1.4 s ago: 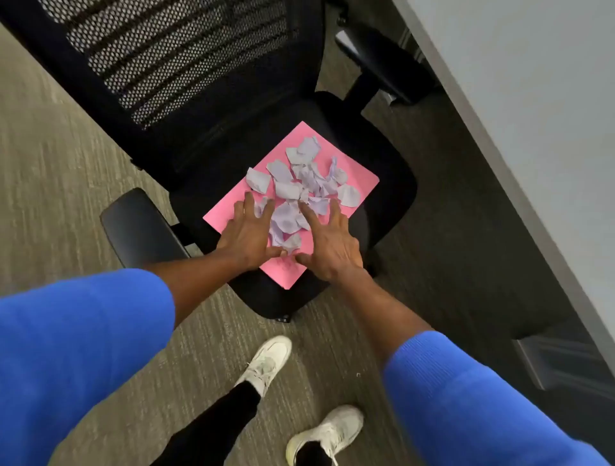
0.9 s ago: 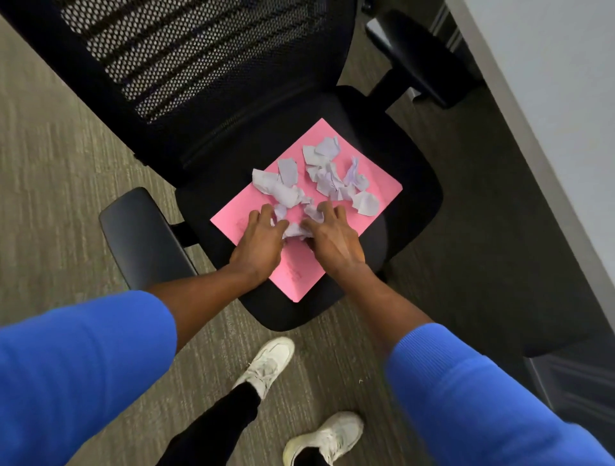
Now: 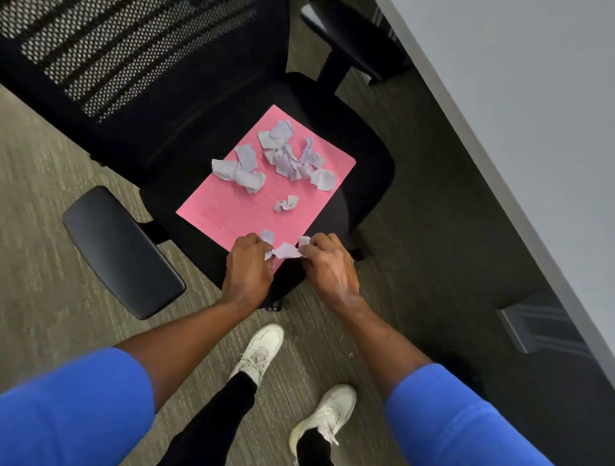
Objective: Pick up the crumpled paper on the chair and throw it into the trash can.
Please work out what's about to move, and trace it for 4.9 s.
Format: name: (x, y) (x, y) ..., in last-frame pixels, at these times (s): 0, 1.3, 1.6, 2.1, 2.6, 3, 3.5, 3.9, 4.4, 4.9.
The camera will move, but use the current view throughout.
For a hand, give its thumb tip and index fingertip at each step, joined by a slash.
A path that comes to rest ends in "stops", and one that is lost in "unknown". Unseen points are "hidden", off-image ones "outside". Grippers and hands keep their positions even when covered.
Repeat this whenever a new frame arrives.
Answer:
crumpled paper scraps: (285, 249) (477, 409) (468, 400) (459, 388) hidden hidden hidden hidden hidden hidden
crumpled paper scraps: (234, 173) (234, 173) (234, 173) (234, 173) (234, 173) (234, 173) (234, 173) (239, 174) (252, 190) (262, 213)
crumpled paper scraps: (319, 171) (319, 171) (319, 171) (319, 171) (319, 171) (319, 171) (319, 171) (309, 158) (310, 171) (331, 191)
left hand: (269, 257)/(269, 252) (466, 409)/(467, 404) (464, 409)/(458, 393) (461, 398)/(449, 395) (402, 357)/(401, 355) (362, 282)/(360, 280) (301, 189)/(235, 157) (286, 196)/(243, 160) (260, 198)/(260, 189) (251, 211)/(257, 211)
right hand: (309, 262)/(306, 253) (484, 425)/(482, 422) (473, 408)/(475, 404) (473, 404)/(472, 400) (426, 354)/(423, 343) (383, 294)/(382, 284) (302, 197)/(317, 159) (288, 177)/(301, 144) (297, 177)/(302, 174) (322, 193)/(326, 189)

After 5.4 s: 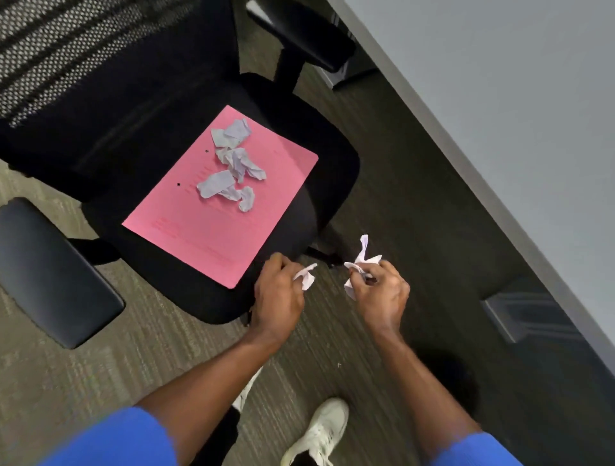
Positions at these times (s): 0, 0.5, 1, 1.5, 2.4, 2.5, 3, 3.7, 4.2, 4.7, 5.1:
crumpled paper scraps: (305, 276) (404, 359) (455, 397) (451, 393) hidden hidden hidden hidden hidden hidden hidden
crumpled paper scraps: (360, 265) (438, 373) (475, 417) hidden hidden hidden hidden hidden hidden hidden hidden
crumpled paper scraps: (225, 189) (225, 189) (225, 189) (225, 189) (225, 189) (225, 189) (225, 189) (220, 184) (222, 195) (254, 212) (327, 242)
crumpled paper scraps: (235, 149) (235, 149) (235, 149) (235, 149) (235, 149) (235, 149) (235, 149) (228, 144) (236, 169) (295, 180) (369, 245)
left hand: (298, 277)/(303, 278) (394, 357)/(395, 360) (454, 403)/(454, 393) (450, 405)/(447, 373) (366, 348)/(371, 349) (346, 325)/(349, 326) (262, 209)/(207, 184) (219, 199)/(222, 183) (217, 201)/(217, 190) (250, 219)/(247, 211) (325, 251)/(324, 242)
right hand: (354, 272)/(354, 267) (434, 375)/(429, 381) (474, 417)/(472, 416) (468, 418)/(472, 402) (409, 368)/(413, 346) (397, 349)/(401, 326) (312, 221)/(320, 197) (217, 163)/(210, 124) (235, 178)/(236, 168) (293, 186)/(294, 177) (367, 249)/(367, 246)

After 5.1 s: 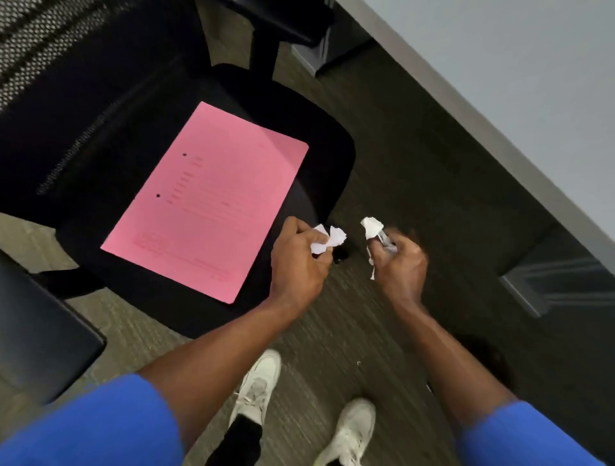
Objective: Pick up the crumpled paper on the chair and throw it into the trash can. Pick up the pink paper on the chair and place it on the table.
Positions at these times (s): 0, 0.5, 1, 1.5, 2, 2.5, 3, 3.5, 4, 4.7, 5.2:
crumpled paper scraps: (329, 238) (440, 327) (484, 380) (487, 393) (479, 389) hidden hidden hidden hidden hidden hidden
crumpled paper scraps: (376, 235) (481, 347) (527, 398) (515, 389) (484, 380) hidden hidden hidden hidden hidden hidden
pink paper folder: (210, 200) (210, 200) (210, 200) (210, 200) (210, 200) (210, 200) (210, 200) (210, 200) (219, 205) (259, 229) (407, 225)
left hand: (328, 249)/(325, 239) (434, 339)/(436, 328) (480, 389)/(479, 384) (478, 396)/(478, 391) (485, 412)/(479, 387) (463, 379)/(451, 388) (379, 323)/(374, 326) (216, 207)/(213, 212) (159, 229)/(120, 213) (168, 279)/(155, 273) (253, 358)/(239, 274)
right hand: (374, 240)/(374, 237) (478, 346)/(480, 366) (518, 393)/(533, 419) (508, 386)/(509, 393) (505, 393)/(512, 385) (481, 396)/(485, 388) (410, 353)/(413, 351) (283, 285)/(284, 270) (230, 274)/(257, 261) (323, 324)/(331, 304) (565, 453)/(605, 409)

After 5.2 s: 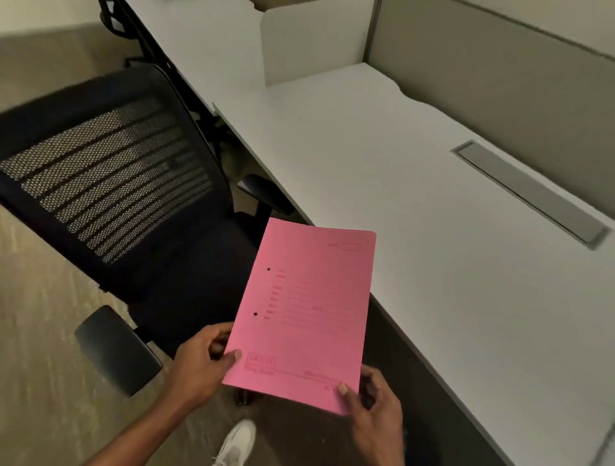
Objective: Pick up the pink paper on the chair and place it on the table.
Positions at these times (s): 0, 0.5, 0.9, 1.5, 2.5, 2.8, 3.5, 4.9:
pink paper folder: (306, 311) (399, 291) (406, 264) (397, 192) (411, 158) (410, 150) (422, 137) (422, 130)
left hand: (240, 353)/(239, 323) (339, 344)/(331, 308) (345, 300)/(342, 268) (339, 197)/(337, 177) (373, 151)/(377, 142) (375, 142)/(378, 136) (398, 131)/(386, 122) (355, 196)/(347, 199)
right hand: (336, 390)/(345, 373) (463, 389)/(471, 369) (461, 342)/(473, 330) (424, 240)/(434, 231) (429, 186)/(437, 180) (424, 170)/(434, 168) (425, 153)/(443, 150) (405, 222)/(412, 217)

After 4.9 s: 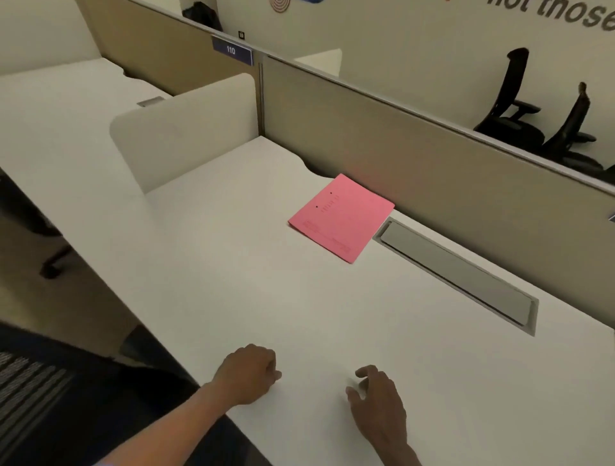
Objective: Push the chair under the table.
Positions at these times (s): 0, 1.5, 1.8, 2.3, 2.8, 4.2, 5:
black mesh office chair: (86, 408) (86, 408) (86, 408) (86, 408) (98, 411) outside outside
left hand: (280, 369)/(269, 374) outside outside outside outside unknown
right hand: (348, 386)/(355, 374) outside outside outside outside unknown

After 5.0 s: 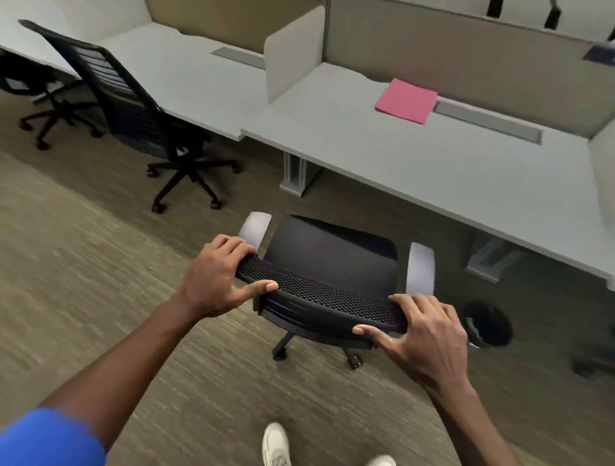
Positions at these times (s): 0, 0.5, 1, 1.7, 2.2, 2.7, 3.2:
black mesh office chair: (325, 286) (332, 266) (349, 240) (368, 209) (382, 201) stops
left hand: (273, 282)/(254, 255) (286, 247)/(264, 225) (317, 204)/(299, 188) (348, 141)/(335, 146) (360, 133)/(349, 140) stops
right hand: (361, 325)/(395, 304) (364, 292)/(400, 284) (387, 236)/(415, 230) (412, 181)/(435, 182) (439, 159)/(453, 169) stops

